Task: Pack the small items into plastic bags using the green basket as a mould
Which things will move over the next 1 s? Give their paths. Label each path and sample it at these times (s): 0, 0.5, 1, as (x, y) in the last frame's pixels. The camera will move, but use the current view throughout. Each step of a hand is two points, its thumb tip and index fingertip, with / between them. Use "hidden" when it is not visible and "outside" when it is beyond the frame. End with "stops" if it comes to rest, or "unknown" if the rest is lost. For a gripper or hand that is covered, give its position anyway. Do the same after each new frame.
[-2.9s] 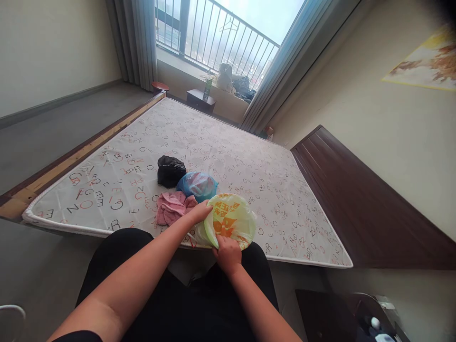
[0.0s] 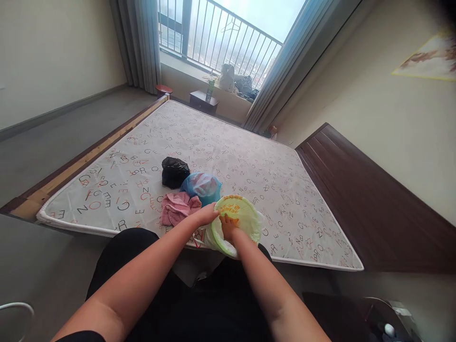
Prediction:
green plastic basket: (236, 226) (237, 232) (239, 238)
white plastic bag with orange print: (235, 223) (237, 228) (240, 234)
left hand: (218, 213)/(222, 208) (223, 220)/(228, 212) (227, 227)/(230, 215)

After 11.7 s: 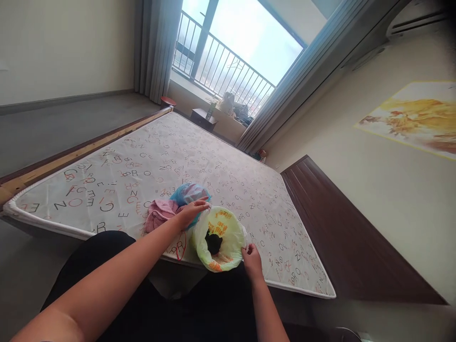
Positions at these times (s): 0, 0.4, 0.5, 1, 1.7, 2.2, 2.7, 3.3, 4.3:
white plastic bag with orange print: (219, 241) (214, 238) (213, 238) (219, 236) (210, 251) (210, 256) (208, 256) (218, 252) (215, 254)
left hand: (211, 204)/(212, 209) (214, 230)/(222, 216) (208, 220)/(214, 211) (205, 201)/(201, 211) (227, 238)/(221, 247) (229, 241)/(226, 246) (228, 238)/(226, 248) (229, 243)/(235, 239) (227, 250)/(231, 250)
right hand: (242, 246)/(247, 251) (230, 240)/(231, 245) (239, 235)/(236, 241) (258, 240)/(257, 246) (223, 238)/(233, 220) (221, 238)/(229, 220) (220, 238)/(219, 229) (237, 227)/(235, 227) (230, 230)/(229, 228)

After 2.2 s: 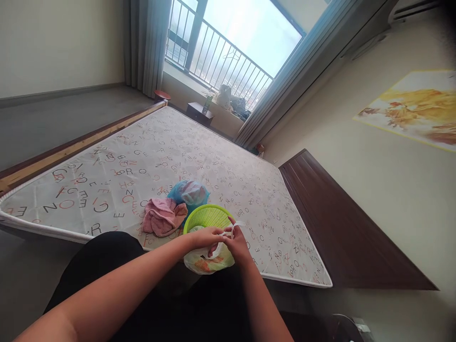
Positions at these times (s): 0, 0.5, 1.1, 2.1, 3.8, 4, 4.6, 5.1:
white plastic bag with orange print: (210, 255) (208, 255) (218, 251) (215, 252) (222, 259) (221, 259) (216, 247) (214, 247)
left hand: (229, 240)/(226, 244) (228, 236)/(226, 246) (230, 242)/(235, 237) (227, 249)/(231, 248) (231, 233)/(221, 241) (229, 228)/(221, 237) (225, 222)/(225, 228) (225, 224)/(221, 230)
right hand: (221, 236)/(229, 218) (220, 237)/(219, 227) (236, 225)/(235, 224) (229, 228)/(228, 225) (221, 236)/(219, 222) (221, 238)/(221, 222) (226, 238)/(219, 233) (220, 235)/(216, 230)

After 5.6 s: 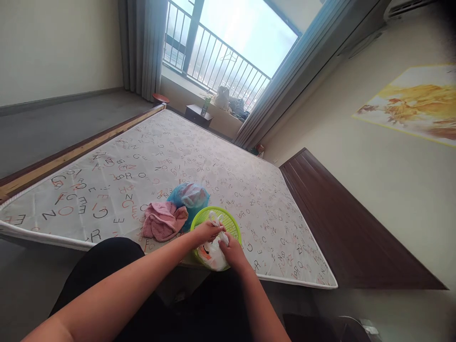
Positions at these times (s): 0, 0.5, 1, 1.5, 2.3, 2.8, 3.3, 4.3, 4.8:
white plastic bag with orange print: (214, 251) (212, 252) (211, 252) (211, 253) (209, 254) (208, 254) (208, 254) (212, 254) (215, 261)
left hand: (227, 226)/(224, 232) (224, 236)/(216, 244) (224, 232)/(217, 240) (224, 233)/(217, 241) (223, 235)/(215, 244) unknown

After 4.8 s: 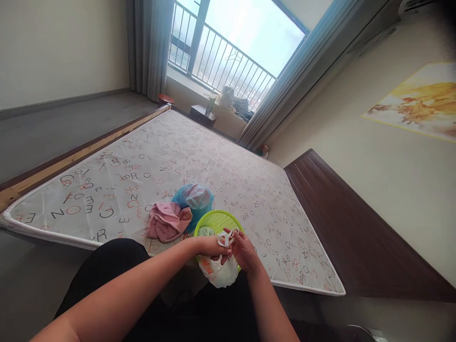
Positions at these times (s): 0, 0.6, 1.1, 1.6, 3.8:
white plastic bag with orange print: (220, 265) (220, 249) (216, 251) (217, 254) (215, 260)
left hand: (232, 254)/(228, 259) (228, 227)/(230, 226) (229, 234)/(226, 239) (231, 236)/(229, 238) (228, 242)/(224, 249)

